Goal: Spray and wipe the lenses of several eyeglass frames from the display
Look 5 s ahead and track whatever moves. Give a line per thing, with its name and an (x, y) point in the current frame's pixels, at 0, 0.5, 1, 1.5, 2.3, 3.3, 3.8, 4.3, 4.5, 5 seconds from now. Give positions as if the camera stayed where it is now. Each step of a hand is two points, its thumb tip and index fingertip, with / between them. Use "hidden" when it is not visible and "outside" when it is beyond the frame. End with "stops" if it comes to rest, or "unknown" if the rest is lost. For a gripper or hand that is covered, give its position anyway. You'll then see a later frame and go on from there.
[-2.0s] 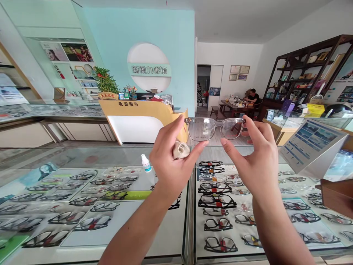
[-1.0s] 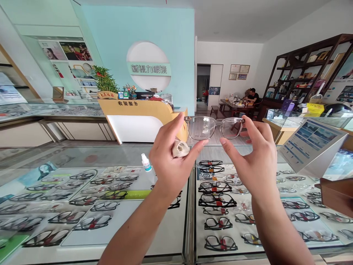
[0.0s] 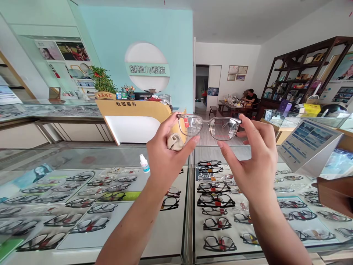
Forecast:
clear-framed eyeglasses: (208, 127) (208, 126) (208, 128) (210, 128) (205, 126) (205, 123) (206, 124) (211, 128) (211, 136) (203, 159)
beige cleaning cloth: (175, 142) (173, 142) (174, 144) (175, 146) (172, 140) (175, 139) (175, 144) (176, 142) (181, 147) (183, 168)
left hand: (197, 137)/(177, 114) (197, 137)/(176, 115) (200, 138)/(176, 117) (203, 140)/(177, 118) (196, 135)/(176, 113) (198, 134)/(176, 114) (200, 137)/(173, 115) (202, 137)/(179, 113) (201, 144)/(184, 125) (199, 166)/(184, 152)
right hand: (223, 142)/(236, 112) (223, 142)/(236, 112) (222, 142)/(234, 114) (221, 142)/(233, 117) (221, 142)/(232, 113) (221, 139)/(232, 110) (233, 132)/(231, 111) (249, 131)/(240, 117) (243, 135)/(234, 130) (225, 155)/(219, 154)

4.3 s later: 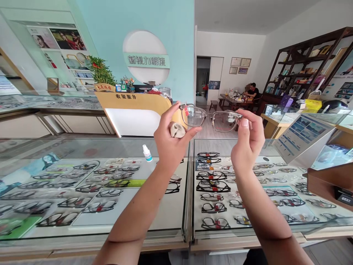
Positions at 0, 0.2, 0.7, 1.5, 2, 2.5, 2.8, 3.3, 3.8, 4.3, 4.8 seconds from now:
clear-framed eyeglasses: (210, 119) (210, 127) (202, 149) (203, 150) (203, 151) (201, 149) (200, 150) (202, 154) stops
beige cleaning cloth: (177, 131) (182, 136) (184, 157) (184, 158) (185, 157) (184, 156) (184, 156) (190, 161) stops
left hand: (201, 127)/(180, 104) (200, 134)/(184, 116) (198, 155)/(184, 142) (199, 156)/(186, 143) (199, 157)/(187, 143) (197, 155)/(186, 140) (196, 155)/(186, 139) (202, 162)/(197, 145) (202, 163)/(195, 144) (202, 161)/(195, 146) (203, 158)/(197, 149)
right hand: (244, 121)/(237, 108) (238, 125)/(231, 122) (222, 145)/(217, 145) (223, 146)/(217, 146) (223, 145)/(218, 146) (221, 146)/(217, 147) (219, 146)/(215, 147) (208, 155)/(208, 159) (209, 157)/(207, 163) (208, 157)/(206, 163) (208, 153)/(206, 160)

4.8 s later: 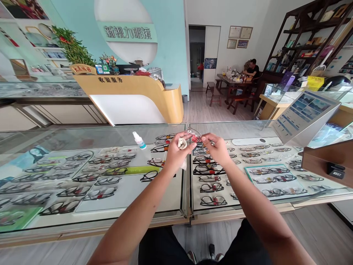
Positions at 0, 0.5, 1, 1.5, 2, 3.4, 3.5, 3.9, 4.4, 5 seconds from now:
clear-framed eyeglasses: (196, 138) (199, 138) (193, 134) (167, 151) (168, 154) (166, 139) stops
black-framed eyeglasses: (165, 138) (165, 138) (165, 138) (165, 138) (165, 138) (171, 145) (171, 144) (178, 148) (201, 142) (195, 144)
beige cleaning cloth: (182, 144) (180, 143) (183, 144) (161, 142) (165, 149) (166, 144) (166, 144) (166, 138) (182, 145) (184, 149)
left hand: (197, 143)/(190, 134) (194, 141)/(190, 138) (196, 141)/(193, 141) (167, 148)/(165, 147) (165, 155)/(166, 154) (166, 150)/(164, 149) (165, 150)/(164, 149) (172, 142)/(169, 143) (195, 137)/(187, 138) (196, 142)/(192, 144)
right hand: (201, 138)/(200, 145) (203, 136)/(200, 142) (198, 144)/(193, 142) (205, 140)/(203, 143) (204, 141)/(203, 144) (202, 144)/(204, 148) (202, 143)/(204, 148) (205, 144)/(203, 139) (202, 141)/(205, 138) (202, 141)/(205, 141)

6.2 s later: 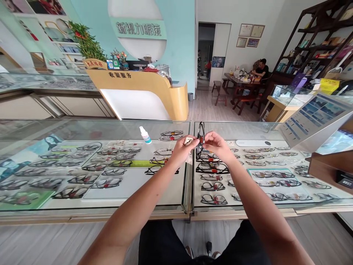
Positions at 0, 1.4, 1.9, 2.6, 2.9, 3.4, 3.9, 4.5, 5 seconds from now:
black-framed eyeglasses: (201, 140) (202, 138) (199, 136) (193, 134) (193, 137) (200, 137) (212, 135) (214, 133) (218, 128)
beige cleaning cloth: (188, 144) (189, 142) (186, 140) (180, 136) (182, 139) (187, 141) (123, 132) (128, 150) (128, 150)
small white spray bottle: (145, 135) (145, 135) (145, 135) (145, 135) (145, 135) (145, 135) (145, 135) (144, 135) (148, 125)
left hand: (200, 140)/(197, 142) (200, 140)/(197, 142) (197, 137)/(194, 139) (191, 134)/(188, 137) (192, 137)/(189, 140) (199, 142)/(197, 141) (131, 131)/(124, 129) (150, 135)/(136, 128) (153, 124)/(151, 121)
right hand: (201, 146)/(207, 141) (204, 137)/(213, 126) (214, 140)/(215, 123) (206, 150)/(197, 137) (195, 148)/(196, 135) (194, 146)/(192, 140) (203, 140)/(202, 135) (207, 136)/(204, 131) (213, 133)/(209, 128)

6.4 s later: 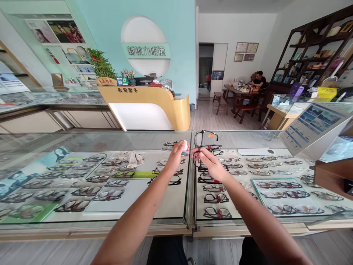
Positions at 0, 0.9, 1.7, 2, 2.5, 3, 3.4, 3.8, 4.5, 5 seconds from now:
black-framed eyeglasses: (199, 148) (208, 142) (208, 143) (208, 142) (208, 143) (208, 143) (209, 142) (207, 143) (203, 146) (201, 148)
beige cleaning cloth: (135, 159) (135, 159) (135, 159) (135, 157) (135, 155) (164, 155) (191, 154) (197, 161) stops
small white spray bottle: (184, 148) (142, 141) (146, 146) stops
left hand: (185, 141)/(188, 149) (150, 139)/(147, 138) (152, 147)/(150, 145) (140, 152)/(131, 148) (135, 151)/(126, 146) unknown
right hand: (199, 152)/(190, 154) (208, 143)/(201, 145) (208, 145)/(201, 147) (208, 145)/(201, 147) (207, 145)/(201, 147) (208, 144)/(200, 147) (210, 143)/(201, 148) (209, 144)/(201, 151) (205, 147)/(195, 151) (202, 149)/(192, 152)

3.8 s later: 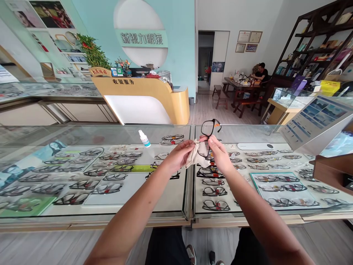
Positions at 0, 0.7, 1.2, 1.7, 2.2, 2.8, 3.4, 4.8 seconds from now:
black-framed eyeglasses: (207, 138) (202, 140) (200, 142) (200, 142) (199, 142) (204, 140) (206, 138) (204, 142)
left hand: (196, 145)/(192, 148) (198, 145)/(202, 149) (199, 145)/(202, 148) (202, 147)/(204, 153) (206, 152)/(204, 152) (206, 151)/(205, 147) (205, 151)/(206, 150) (201, 147)/(204, 152)
right hand: (209, 138)/(200, 145) (204, 141)/(194, 145) (202, 143)/(190, 146) unknown

